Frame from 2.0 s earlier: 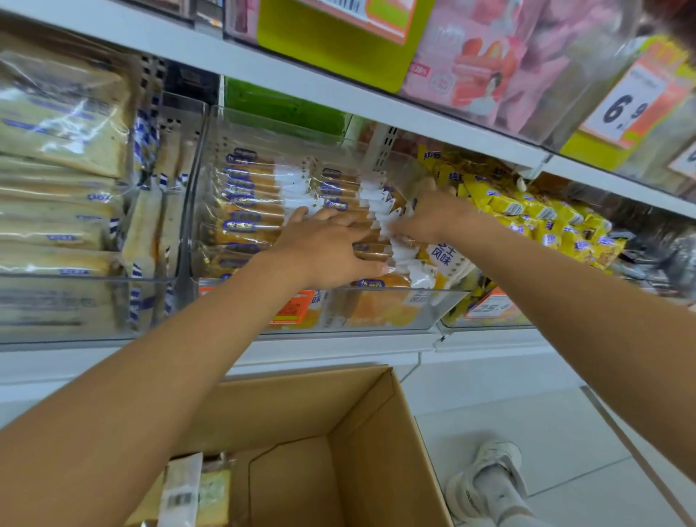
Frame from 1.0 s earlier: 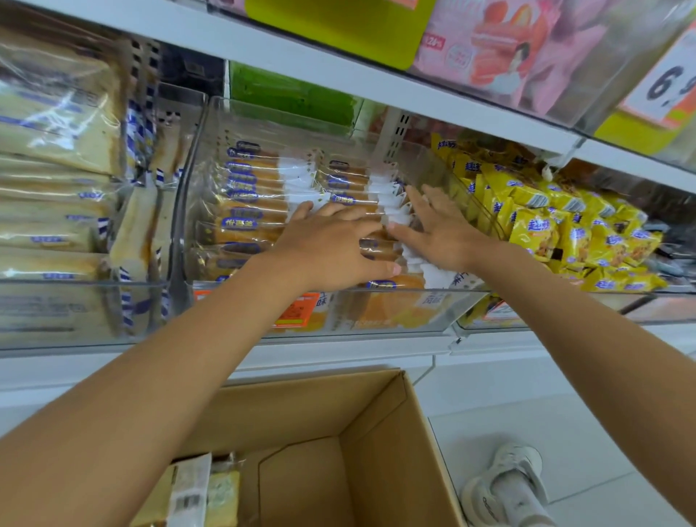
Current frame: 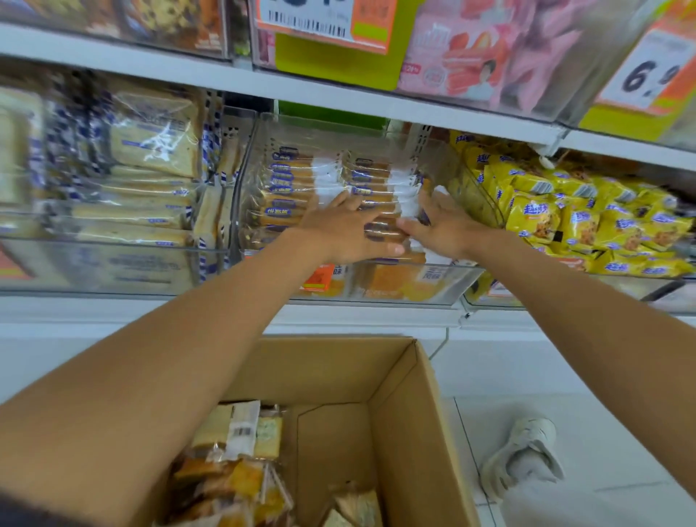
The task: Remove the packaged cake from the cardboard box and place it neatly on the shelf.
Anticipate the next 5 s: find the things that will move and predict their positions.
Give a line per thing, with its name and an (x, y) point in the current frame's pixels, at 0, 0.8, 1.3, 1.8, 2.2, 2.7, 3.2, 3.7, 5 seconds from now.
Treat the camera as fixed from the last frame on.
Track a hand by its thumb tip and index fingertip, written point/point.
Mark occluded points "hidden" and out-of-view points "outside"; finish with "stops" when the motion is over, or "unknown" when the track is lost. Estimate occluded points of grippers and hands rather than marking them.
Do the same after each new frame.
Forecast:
orange cake packet: (437, 206) hidden hidden hidden hidden hidden (443, 220) stops
orange cake packet: (234, 478) (234, 478) (229, 477) (303, 460) (209, 455) (203, 466) (236, 463) (247, 411) hidden
orange cake packet: hidden hidden hidden (243, 490) (243, 490) (257, 479) (315, 434) (307, 414) (304, 129)
left hand: (403, 249)/(384, 206) (230, 459)/(224, 455) (205, 484)/(206, 476) (280, 447)/(252, 444) (214, 446)/(204, 442) (204, 468)/(191, 465) (242, 421)/(238, 431) (297, 378)/(292, 366) (258, 175)/(249, 153)
right hand: (398, 219)/(420, 191) (307, 490)/(311, 478) (269, 481)/(270, 483) (343, 415)/(341, 420) (299, 446)/(300, 436) (269, 492)/(272, 483) (341, 433)/(333, 412) (310, 380)/(310, 373) (303, 131)/(323, 116)

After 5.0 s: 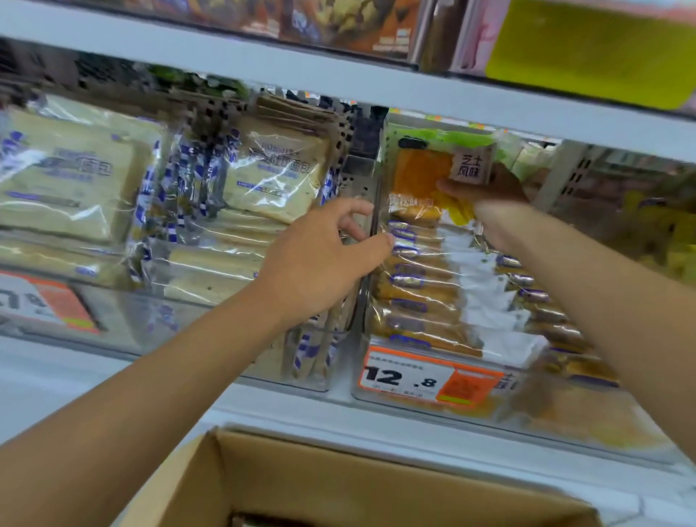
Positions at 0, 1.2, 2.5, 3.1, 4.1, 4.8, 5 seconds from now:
left hand: (393, 229)/(378, 202) (391, 225)/(377, 200) (401, 237)/(371, 222) outside outside outside outside
right hand: (432, 181)/(455, 167) (419, 210)/(466, 122) (443, 253)/(449, 213) outside outside outside outside

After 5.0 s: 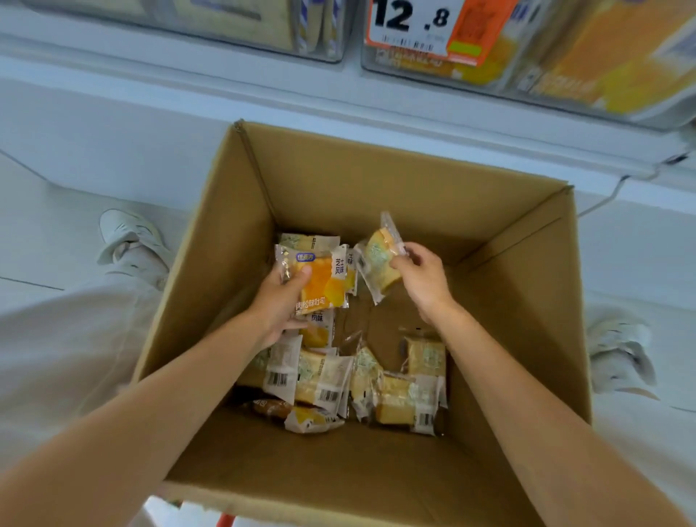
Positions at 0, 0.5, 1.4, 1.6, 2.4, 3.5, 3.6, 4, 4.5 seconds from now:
orange cake packet: (313, 279) (296, 229) hidden hidden hidden hidden hidden hidden hidden
orange cake packet: (380, 259) (359, 247) outside outside outside outside stops
orange cake packet: hidden hidden (345, 268) (345, 268) (345, 268) (345, 268) (345, 268) (344, 274) (362, 276)
left hand: (310, 267)/(306, 266) (341, 244)/(345, 239) outside outside outside (312, 231)/(307, 229) (301, 253)/(297, 252) (291, 282)/(291, 282) (340, 267)/(328, 274)
right hand: (390, 258)/(390, 248) (378, 241)/(397, 239) outside outside outside (411, 290)/(405, 269) (394, 312)/(394, 298) (340, 278)/(360, 275) (383, 281)/(380, 266)

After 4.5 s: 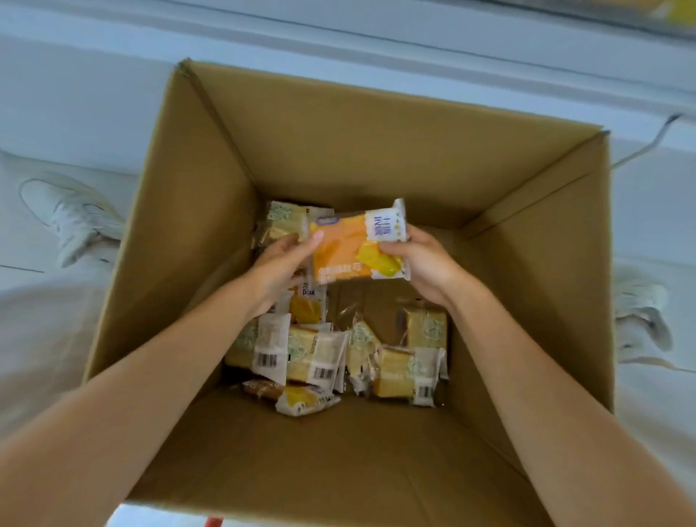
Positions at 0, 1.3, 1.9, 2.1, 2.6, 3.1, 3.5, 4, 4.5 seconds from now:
orange cake packet: (357, 243) (310, 201) (314, 158) (326, 154) (325, 114) hidden hidden hidden hidden
orange cake packet: (362, 353) (347, 238) (394, 156) (431, 186) (426, 115) hidden outside outside outside
left hand: (327, 238)/(316, 244) (325, 262)/(319, 220) (333, 138)/(350, 135) (313, 99)/(354, 126) (373, 152)/(413, 77) unknown
right hand: (378, 251)/(374, 233) (372, 195)/(394, 186) (409, 159)/(455, 129) (438, 177)/outside (457, 21)/(477, 31) unknown

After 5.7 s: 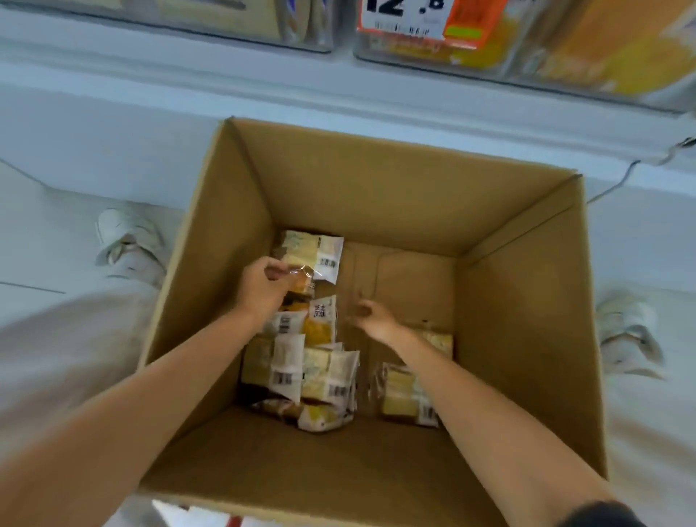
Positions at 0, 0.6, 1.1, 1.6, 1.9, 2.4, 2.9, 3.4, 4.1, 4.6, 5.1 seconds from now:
orange cake packet: (315, 321) (369, 297) (302, 276) (316, 238) (313, 251) (315, 234) (296, 189) outside hidden hidden hidden
orange cake packet: (328, 377) (328, 377) (327, 374) (426, 273) (358, 262) (377, 238) (396, 212) outside outside outside outside
left hand: (296, 274)/(289, 269) (346, 288)/(316, 272) (300, 274)/(288, 266) (305, 238)/(299, 231) (371, 238)/(356, 244) (358, 261)/(355, 243) (351, 205)/(362, 190) (439, 0)/outside outside outside outside
right hand: (351, 325)/(357, 309) (390, 277)/(384, 275) (336, 363)/(344, 346) (426, 241)/(429, 246) (385, 196)/(353, 229) (415, 246)/(423, 214) (419, 159)/(481, 95) outside outside outside outside

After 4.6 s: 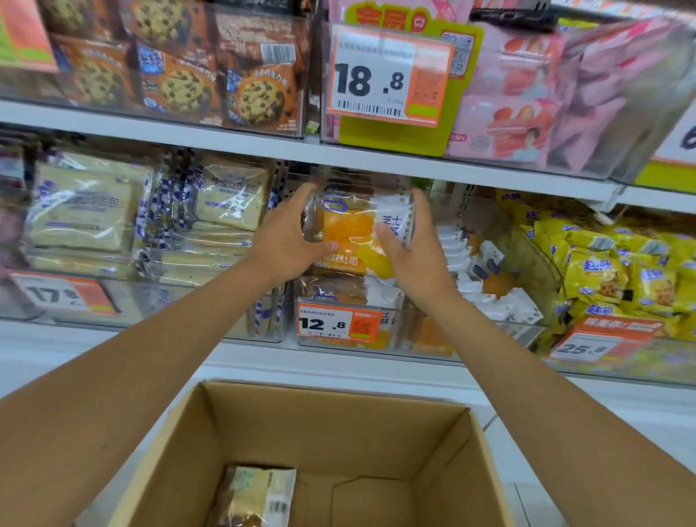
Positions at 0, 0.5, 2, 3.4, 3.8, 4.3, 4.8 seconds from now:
orange cake packet: (261, 495) (261, 495) (315, 490) (288, 517) (263, 446) (289, 488) (281, 433)
orange cake packet: outside outside outside outside (305, 502) outside (375, 522)
left hand: (343, 244)/(314, 186) (332, 256)/(302, 219) outside/(242, 514) (305, 522)/(288, 510) (296, 492)/(301, 473) outside/(338, 474) (322, 452)/(330, 420)
right hand: (378, 223)/(415, 191) (386, 244)/(430, 217) (344, 460)/(338, 476) (328, 467)/(321, 479) (342, 489)/(354, 460) (366, 452)/(313, 415) (384, 419)/(409, 406)

